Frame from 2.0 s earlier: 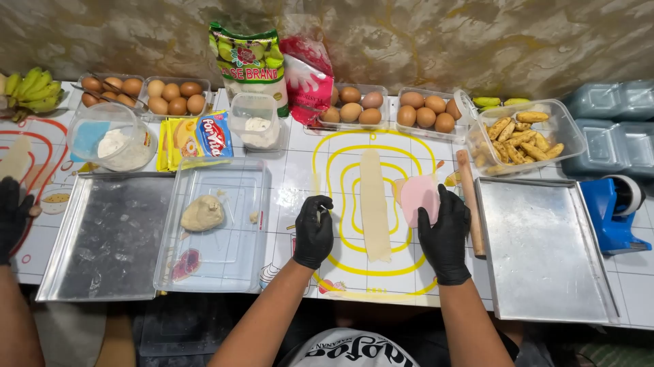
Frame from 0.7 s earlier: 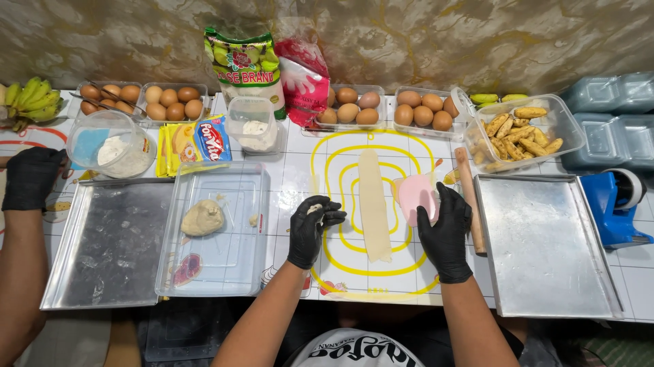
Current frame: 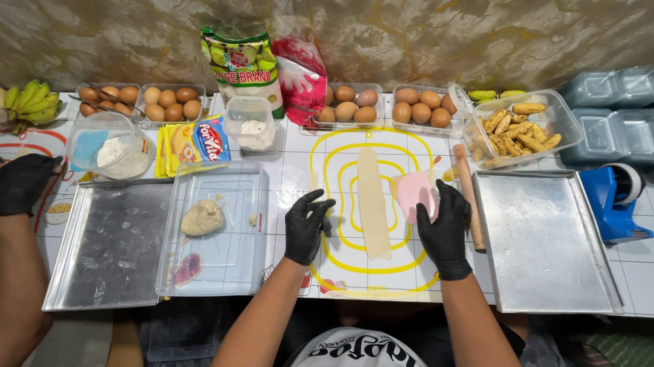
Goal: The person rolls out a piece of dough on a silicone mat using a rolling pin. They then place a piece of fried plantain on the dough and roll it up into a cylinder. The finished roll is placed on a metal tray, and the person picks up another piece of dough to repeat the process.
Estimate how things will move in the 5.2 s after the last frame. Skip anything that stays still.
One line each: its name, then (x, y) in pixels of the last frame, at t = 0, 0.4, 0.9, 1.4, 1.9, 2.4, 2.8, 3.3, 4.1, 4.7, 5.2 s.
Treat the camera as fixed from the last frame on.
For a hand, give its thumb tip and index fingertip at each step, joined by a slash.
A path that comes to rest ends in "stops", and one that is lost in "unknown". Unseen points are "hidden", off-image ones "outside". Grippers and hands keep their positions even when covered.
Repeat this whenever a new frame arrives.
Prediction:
pink plastic dough scraper: (416, 196) (416, 196) (415, 197) (417, 198) (420, 195) (431, 199) (431, 199) (439, 208) (445, 210) stops
wooden rolling pin: (469, 197) (469, 197) (469, 197) (467, 194) (462, 196) (458, 195) (452, 195) (456, 194) (381, 194) (381, 207) (379, 215)
left hand: (326, 201)/(323, 192) (294, 200)/(307, 229) (256, 216)/(244, 194) (333, 248)/(326, 219) (425, 248)/(405, 201) (411, 222)/(390, 180) (412, 206)/(383, 165) (446, 236)/(431, 188) (362, 204)/(362, 176) (359, 232)/(359, 202) (357, 254)/(356, 211)
right hand: (419, 207)/(438, 183) (420, 207)/(439, 183) (418, 209)/(437, 185) (446, 212)/(465, 189) (444, 210)/(458, 188) (448, 218)/(456, 193) (451, 218)/(458, 192) (453, 215)/(477, 188) (396, 191)/(400, 172) (393, 218)/(395, 189) (396, 231)/(395, 202)

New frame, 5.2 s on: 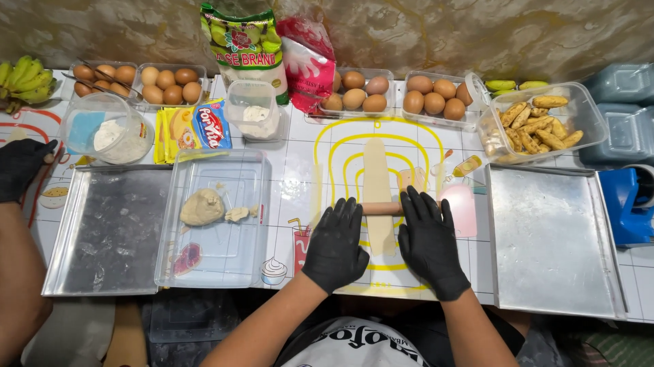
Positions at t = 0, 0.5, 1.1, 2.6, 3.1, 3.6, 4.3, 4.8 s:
wooden rolling pin: (384, 209) (382, 200) (382, 202) (384, 238) (384, 243) (383, 238) (383, 249) (382, 242)
left hand: (360, 249)/(360, 205) (366, 231)/(357, 183) (378, 230)/(358, 179) (372, 283)/(359, 225) (370, 289)/(360, 232) (375, 276)/(361, 217) (373, 294)/(362, 237) (376, 284)/(361, 218)
right hand: (401, 227)/(401, 196) (395, 206)/(402, 176) (391, 209)/(400, 178) (398, 270)/(400, 227) (400, 274)/(402, 233) (398, 264)/(399, 220) (400, 283)/(401, 239) (395, 268)/(399, 220)

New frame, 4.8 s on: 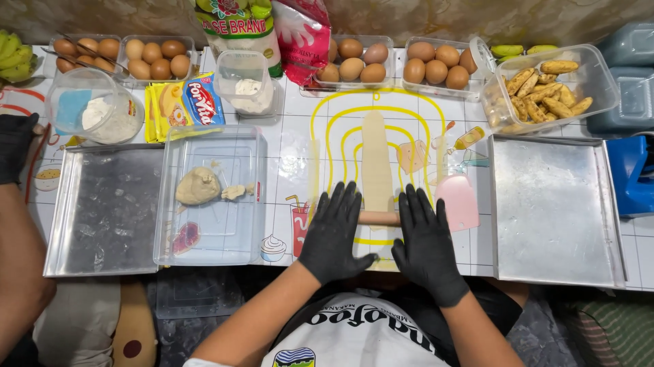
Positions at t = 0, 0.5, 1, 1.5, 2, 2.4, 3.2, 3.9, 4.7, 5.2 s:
wooden rolling pin: (381, 218) (376, 199) (382, 162) (383, 141) (384, 142) (380, 142) (380, 126) (376, 118) (377, 100) (394, 101)
left hand: (375, 260)/(360, 194) (382, 201)/(351, 153) (376, 108)/(341, 73) (385, 76)/(359, 44) (370, 67)/(353, 42) (360, 154)/(358, 128) (359, 129)/(359, 106) (357, 115)/(354, 113) (351, 111)/(343, 89) (382, 125)/(371, 104)
right hand: (395, 244)/(399, 195) (386, 189)/(400, 155) (393, 103)/(419, 66) (405, 60)/(420, 30) (408, 61)/(414, 38) (402, 136)/(399, 126) (389, 128)/(393, 110) (396, 120)/(395, 113) (406, 110)/(407, 97) (409, 110)/(412, 96)

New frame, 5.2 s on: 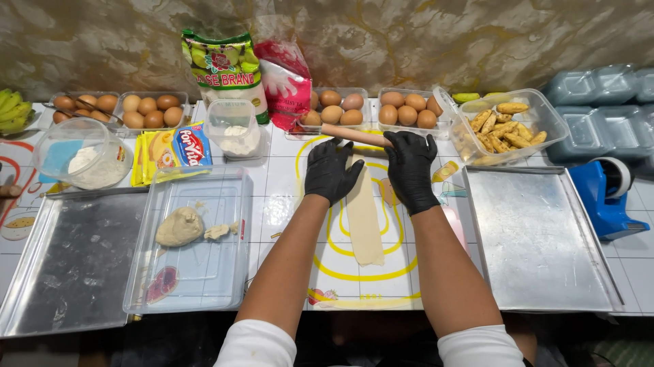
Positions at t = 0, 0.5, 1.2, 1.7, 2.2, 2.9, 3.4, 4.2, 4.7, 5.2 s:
left hand: (361, 161)/(351, 144) (350, 157)/(354, 149) (355, 159)/(355, 151) (358, 164)/(360, 150) (359, 157)/(361, 151) (364, 163)/(368, 160) (360, 163)/(364, 154) (347, 147)/(368, 162) (374, 178)/(368, 192) (371, 172)/(375, 178)
right hand: (385, 148)/(387, 135) (381, 147)/(383, 134) (380, 145)/(382, 132) (380, 145)/(382, 132) (387, 145)/(387, 133) (386, 155)/(385, 142) (353, 181)/(349, 166) (368, 161)/(361, 156) (369, 153)/(363, 147) (374, 149)/(368, 144)

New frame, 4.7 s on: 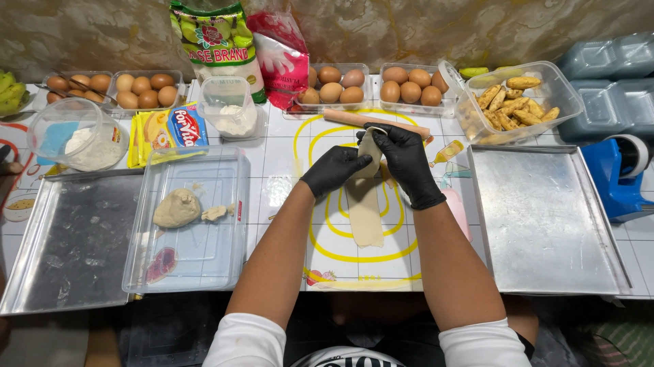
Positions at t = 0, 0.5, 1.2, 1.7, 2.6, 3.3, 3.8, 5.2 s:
left hand: (374, 158)/(368, 174) (371, 152)/(375, 158) (357, 143)/(365, 147) (353, 141)/(360, 148) (353, 133)/(368, 136) (377, 144)/(376, 145) (373, 142)/(377, 144) (346, 154)/(354, 151)
right hand: (368, 132)/(362, 126) (374, 128)/(368, 123) (376, 139)/(352, 154) (378, 148)/(357, 179) (389, 123)/(350, 148) (388, 122)/(377, 123) (392, 121)/(359, 125) (393, 196)/(367, 215)

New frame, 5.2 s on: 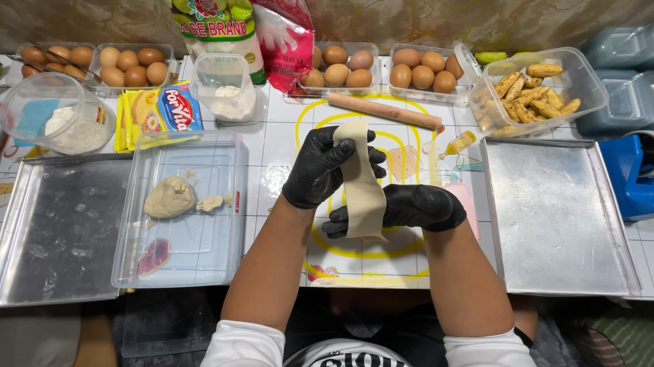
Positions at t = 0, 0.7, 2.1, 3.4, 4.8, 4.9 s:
long flat dough strip: (363, 183) (356, 172) (355, 180) (350, 173) stops
fried plantain piece: hidden hidden hidden (537, 67) (363, 126) (362, 126)
left hand: (358, 146)/(367, 143) (360, 127)/(366, 124) (369, 118)/(372, 127) (370, 112)/(376, 116) (354, 107)/(362, 111) (352, 106)/(361, 114)
right hand: (401, 188)/(372, 207) (387, 169)/(350, 185) (370, 120)/(369, 108) (540, 80)/(544, 59) (356, 139)/(363, 114) (357, 137)/(365, 114)

